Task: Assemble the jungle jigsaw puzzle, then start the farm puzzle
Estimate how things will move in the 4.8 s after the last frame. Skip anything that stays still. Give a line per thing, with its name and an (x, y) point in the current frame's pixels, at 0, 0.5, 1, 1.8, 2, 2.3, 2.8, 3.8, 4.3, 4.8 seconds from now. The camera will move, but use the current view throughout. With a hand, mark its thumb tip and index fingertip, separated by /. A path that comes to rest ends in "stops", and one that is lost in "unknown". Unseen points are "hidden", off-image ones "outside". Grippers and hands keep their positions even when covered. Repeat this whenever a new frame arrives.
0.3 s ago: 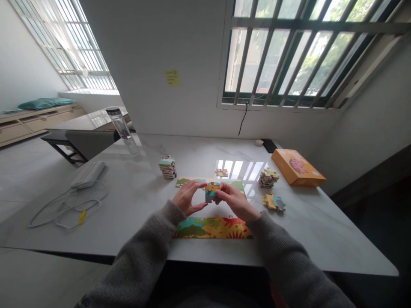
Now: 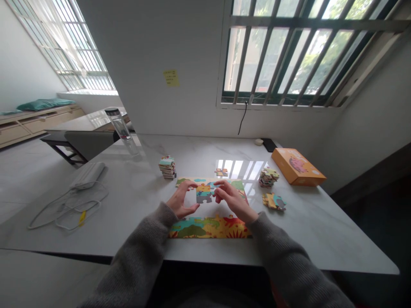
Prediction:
yellow, teal and gray edge piece: (205, 192) (176, 207) (175, 210) (178, 209) (179, 208) (179, 208) hidden hidden hidden hidden
orange and yellow edge piece: (222, 172) (222, 172) (222, 172) (222, 172) (222, 172) (222, 172) (222, 172) (221, 168) (213, 188) (219, 184)
left hand: (196, 204)/(198, 186) (167, 215)/(169, 200) (163, 216)/(170, 199) (176, 225)/(181, 210) (177, 226)/(181, 210) (176, 224)/(180, 207) (209, 186)/(212, 183) (218, 168)/(218, 166) (214, 180)/(214, 178) (216, 194)/(214, 178)
right hand: (217, 188)/(215, 187) (209, 208)/(204, 206) (209, 210)/(204, 209) (209, 212)/(204, 211) (209, 211)/(204, 211) (209, 212)/(204, 212) (211, 209)/(205, 211) (219, 202)/(212, 202) (220, 192)/(220, 178) (225, 186)/(224, 175)

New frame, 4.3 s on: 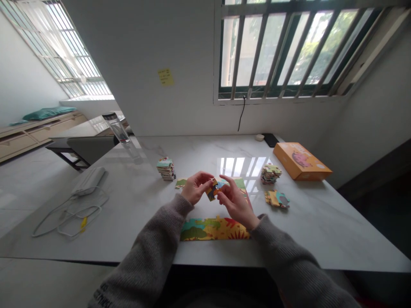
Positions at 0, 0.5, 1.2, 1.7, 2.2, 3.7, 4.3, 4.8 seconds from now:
orange and yellow edge piece: (212, 188) (217, 183) (218, 190) (215, 192) (205, 198) (178, 199) stops
left hand: (213, 180)/(213, 177) (215, 194)/(213, 177) (215, 199)/(215, 183) (213, 198)/(212, 187) (178, 191)/(180, 187) (175, 200)/(176, 194) (179, 206)/(178, 193) (180, 208)/(180, 197)
right hand: (219, 192)/(219, 177) (225, 186)/(223, 174) (224, 187)/(221, 181) (218, 200)/(214, 191) (209, 206)/(205, 199) (179, 201)/(177, 196) (189, 186)/(183, 183) (184, 184)/(180, 182)

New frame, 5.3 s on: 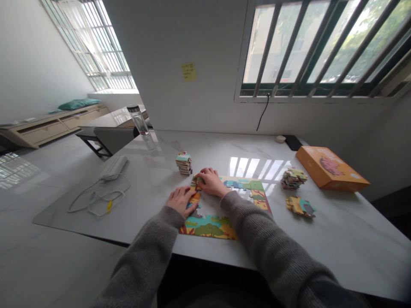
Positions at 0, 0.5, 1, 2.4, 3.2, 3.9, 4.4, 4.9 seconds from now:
left hand: (195, 203)/(195, 193) (193, 194)/(193, 186) (192, 194)/(192, 186) (199, 193)/(194, 187) (199, 194)/(196, 187) stops

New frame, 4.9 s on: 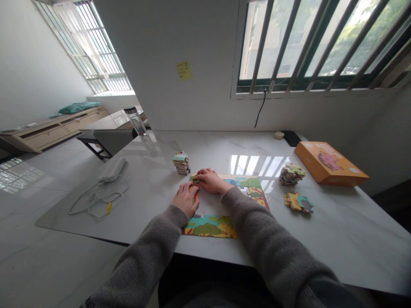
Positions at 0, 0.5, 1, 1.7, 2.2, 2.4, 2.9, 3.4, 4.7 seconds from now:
yellow, teal and gray edge piece: (193, 209) (193, 209) (193, 209) (193, 209) (194, 209) (194, 208) (195, 208) (199, 199) (197, 190)
orange and yellow edge piece: hidden hidden hidden (196, 194) (196, 194) (196, 194) (194, 194) (199, 185) (199, 179)
partly assembled jungle puzzle: (222, 204) (222, 204) (222, 204) (222, 204) (222, 204) (222, 204) (225, 204) (227, 195) (227, 187)
left hand: (196, 196)/(198, 190) (196, 196)/(198, 190) (199, 199)/(199, 189) (195, 194)/(193, 184) (198, 194)/(197, 183) (199, 199)/(198, 184) (188, 230)/(193, 207) (196, 215)/(199, 196) (196, 203)/(198, 190)
right hand: (199, 183)/(193, 180) (198, 184)/(193, 181) (202, 183)/(193, 180) (245, 178)/(235, 170) (252, 213)/(247, 197) (250, 215)/(247, 197) (264, 239)/(259, 212) (264, 224)/(259, 203) (289, 205)/(279, 193)

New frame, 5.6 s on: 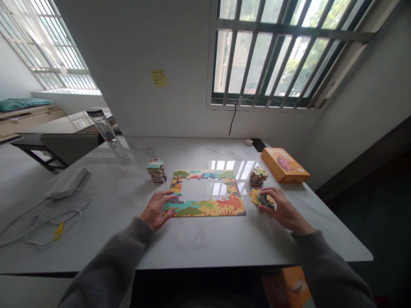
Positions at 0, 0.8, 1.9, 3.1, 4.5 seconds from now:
teal, gray and yellow inner piece: (265, 200) (208, 197) (208, 189) (212, 196) (183, 198)
left hand: (173, 207)/(177, 198) (206, 194)/(206, 190) (202, 198)/(204, 185) (193, 196)/(195, 184) (170, 195)/(174, 198)
right hand: (260, 204)/(259, 197) (212, 198)/(212, 180) (220, 189)/(218, 188) (216, 202)/(214, 194) (191, 200)/(187, 196)

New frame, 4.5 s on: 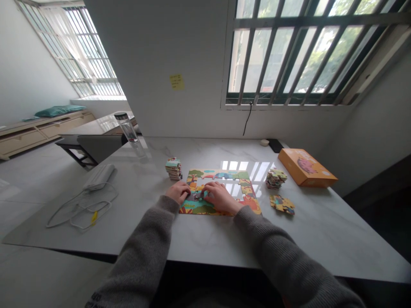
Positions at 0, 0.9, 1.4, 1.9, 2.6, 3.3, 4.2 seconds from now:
yellow and dark blue puzzle piece: (282, 204) (282, 204) (282, 204) (286, 205) (240, 197) (230, 190) (216, 185)
yellow and red puzzle piece: hidden hidden hidden hidden (289, 207) (283, 209) (223, 223)
left hand: (186, 193)/(190, 196) (196, 199)/(199, 199) (196, 196)/(198, 198) (216, 199)/(220, 199) (238, 198)/(231, 194) (226, 191)/(221, 187) (215, 185)/(209, 182)
right hand: (206, 198)/(203, 195) (208, 203)/(202, 198) (262, 206)/(256, 197) (284, 212)/(283, 204) (257, 206)/(253, 195) (278, 209)/(277, 198) (219, 218)/(214, 211)

